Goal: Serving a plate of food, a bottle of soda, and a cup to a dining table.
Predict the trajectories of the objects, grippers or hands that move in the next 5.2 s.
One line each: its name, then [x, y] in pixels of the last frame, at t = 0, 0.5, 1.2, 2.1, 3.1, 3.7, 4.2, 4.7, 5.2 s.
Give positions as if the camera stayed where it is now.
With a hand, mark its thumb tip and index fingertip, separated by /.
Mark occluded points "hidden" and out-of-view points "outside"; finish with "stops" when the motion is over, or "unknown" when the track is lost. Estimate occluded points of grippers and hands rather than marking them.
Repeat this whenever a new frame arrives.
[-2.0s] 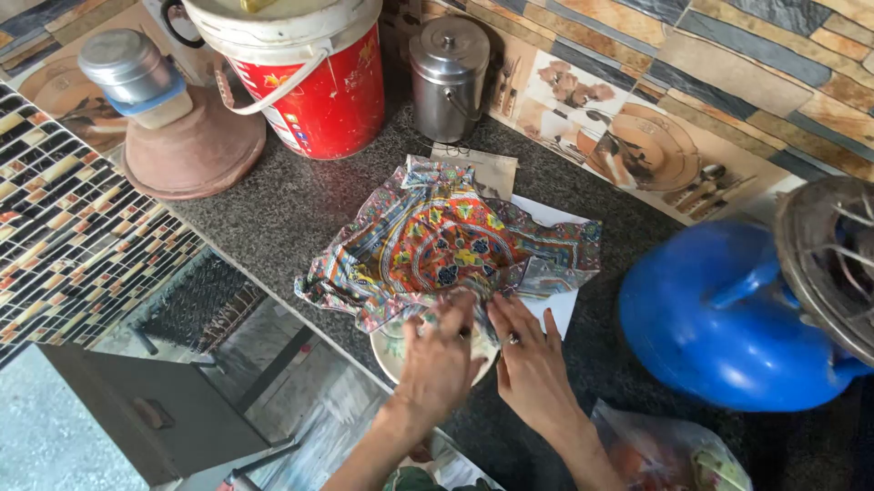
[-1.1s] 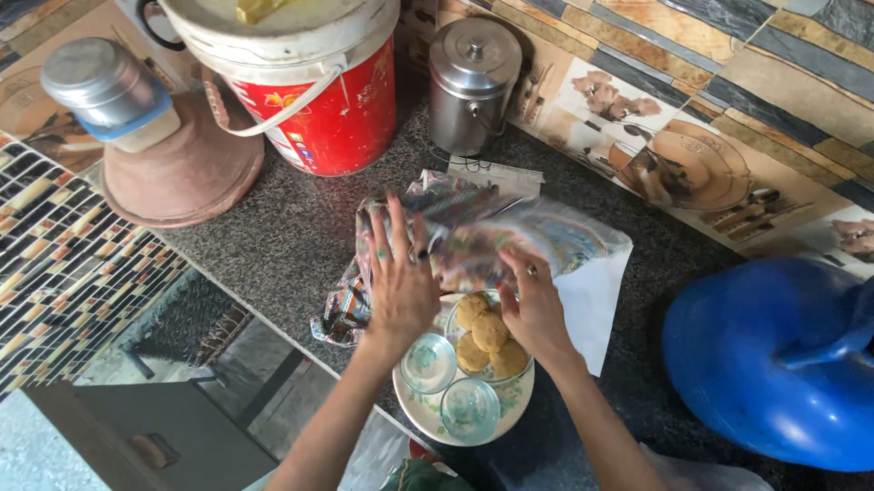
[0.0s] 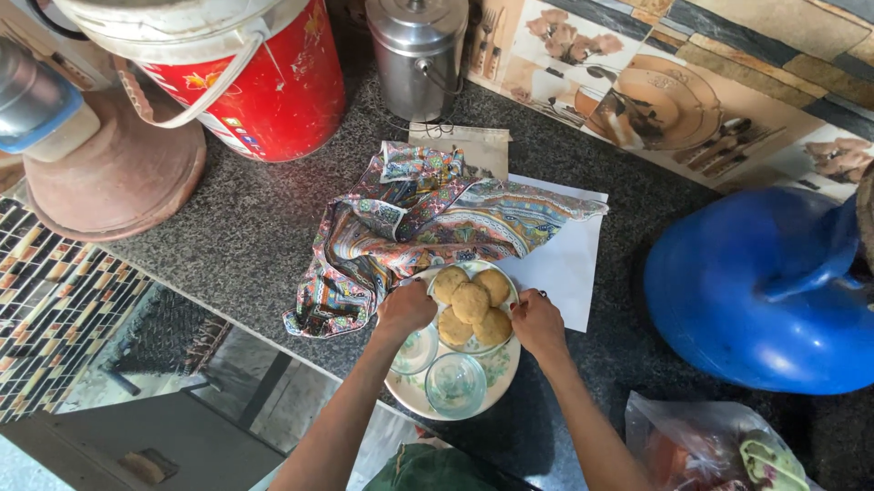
small plate of round biscuits: [471, 307] [493, 296] [495, 454] outside outside outside outside hidden hidden
left hand: [427, 300]/[423, 295] [436, 289]/[439, 278] [424, 488]/[419, 459] outside outside outside unknown
right hand: [517, 305]/[520, 303] [542, 292]/[545, 288] [556, 425]/[542, 404] outside outside outside outside unknown

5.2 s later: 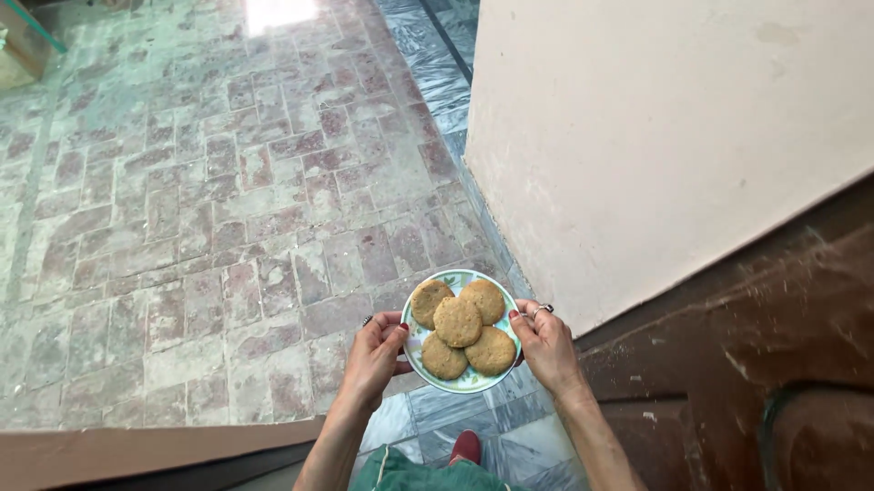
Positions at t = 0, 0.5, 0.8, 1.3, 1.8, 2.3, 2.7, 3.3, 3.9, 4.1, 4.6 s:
small plate of round biscuits: [462, 330] [434, 234] [381, 159] [331, 94] [339, 20] outside outside outside outside outside outside
left hand: [402, 328]/[410, 321] [385, 235]/[392, 232] [339, 162]/[346, 161] [293, 100]/[299, 99] [306, 25]/[313, 24] outside outside outside outside outside outside
right hand: [513, 312]/[509, 308] [475, 213]/[468, 216] [416, 140]/[412, 145] [359, 73]/[357, 81] [362, 2]/[360, 9] outside outside outside outside outside outside

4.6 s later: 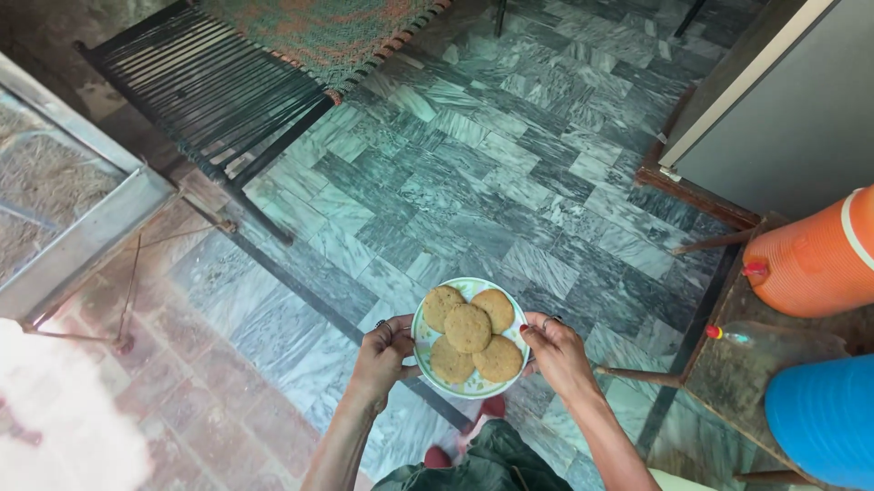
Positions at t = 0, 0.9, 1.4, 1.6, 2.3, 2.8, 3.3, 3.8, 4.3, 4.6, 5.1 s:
small plate of round biscuits: [471, 337] [515, 148] [521, 67] [530, 46] outside outside outside outside outside outside outside
left hand: [407, 346]/[424, 323] [467, 147]/[477, 141] [481, 55]/[489, 54] [490, 36]/[499, 35] outside outside outside outside outside outside outside
right hand: [525, 328]/[511, 323] [560, 139]/[550, 141] [562, 66]/[553, 68] [569, 46]/[560, 48] outside outside outside outside outside outside outside

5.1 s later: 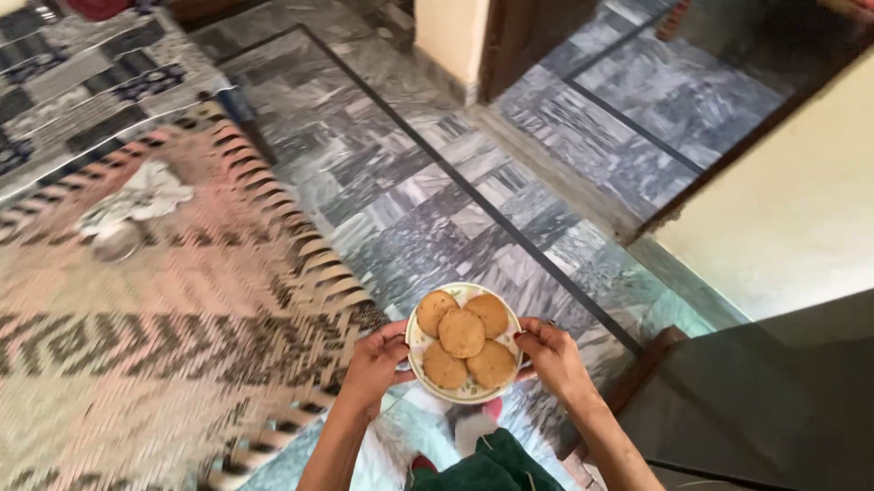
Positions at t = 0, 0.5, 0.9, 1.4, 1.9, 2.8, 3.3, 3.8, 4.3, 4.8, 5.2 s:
small plate of round biscuits: [464, 344] [525, 229] [573, 180] [599, 112] [621, 48] [714, 6] outside outside outside outside outside
left hand: [407, 346]/[418, 329] [478, 226]/[485, 215] [528, 171]/[539, 162] [561, 99]/[568, 96] [587, 32]/[595, 33] outside outside outside outside outside outside
right hand: [520, 337]/[506, 328] [576, 229]/[561, 226] [621, 183]/[606, 180] [642, 120]/[631, 119] [659, 55]/[648, 56] [752, 12]/[741, 16] outside outside outside outside outside

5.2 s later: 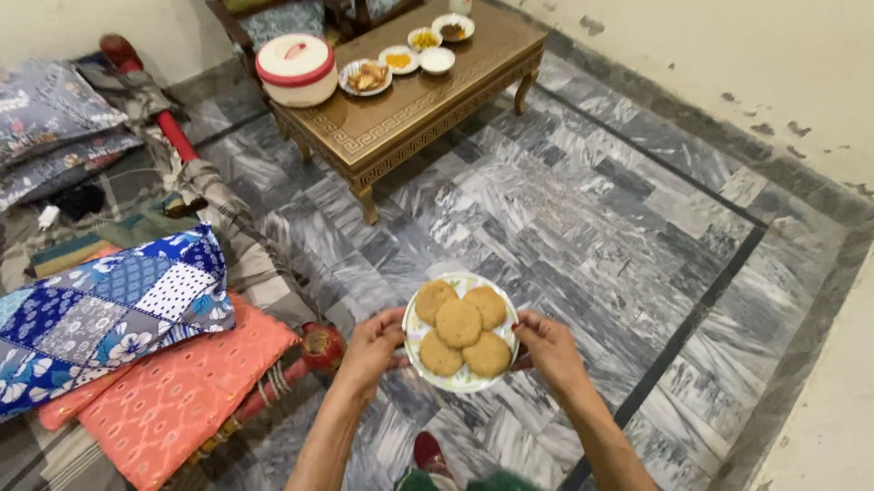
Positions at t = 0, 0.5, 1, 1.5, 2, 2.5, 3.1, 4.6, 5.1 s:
small plate of round biscuits: [462, 331] [452, 249] [478, 157] [478, 111] [453, 52] [447, 33] [448, 10] [422, 110] [420, 113]
left hand: [405, 333]/[417, 313] [403, 251]/[412, 237] [435, 160]/[442, 149] [440, 113]/[445, 108] [417, 57]/[423, 51] [416, 39]/[418, 39] [425, 30]/[423, 28] [407, 125]/[404, 126] [406, 131]/[403, 130]
right hand: [518, 328]/[505, 323] [500, 244]/[489, 241] [518, 148]/[508, 151] [515, 101]/[505, 103] [485, 42]/[477, 45] [476, 21]/[468, 25] outside [442, 102]/[435, 103] [442, 105]/[434, 107]

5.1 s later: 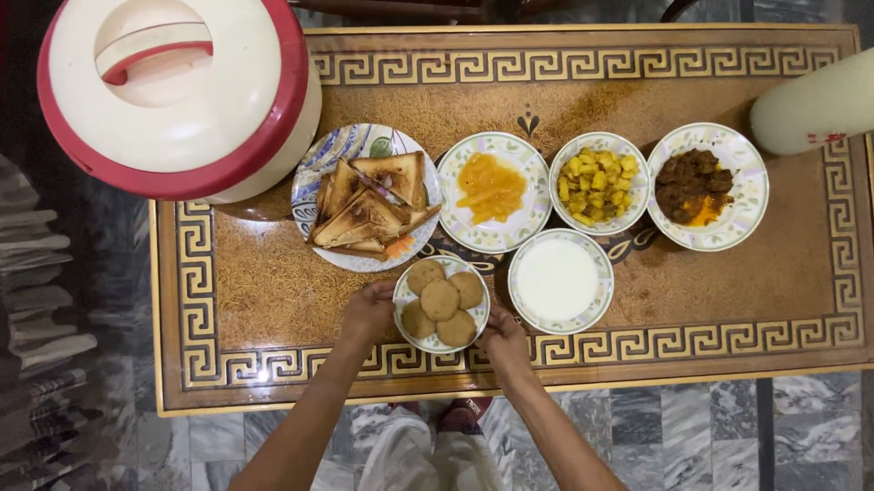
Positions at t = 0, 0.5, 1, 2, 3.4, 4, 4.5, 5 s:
small plate of round biscuits: [441, 304] [444, 304] [444, 291] [445, 272] [445, 272] hidden hidden hidden
left hand: [393, 308]/[399, 287] [398, 328]/[399, 309] [397, 317]/[399, 302] [423, 334]/[409, 289] outside outside outside outside
right hand: [485, 337]/[481, 304] [479, 350]/[483, 318] [473, 337]/[477, 312] [472, 341]/[480, 287] outside outside outside outside

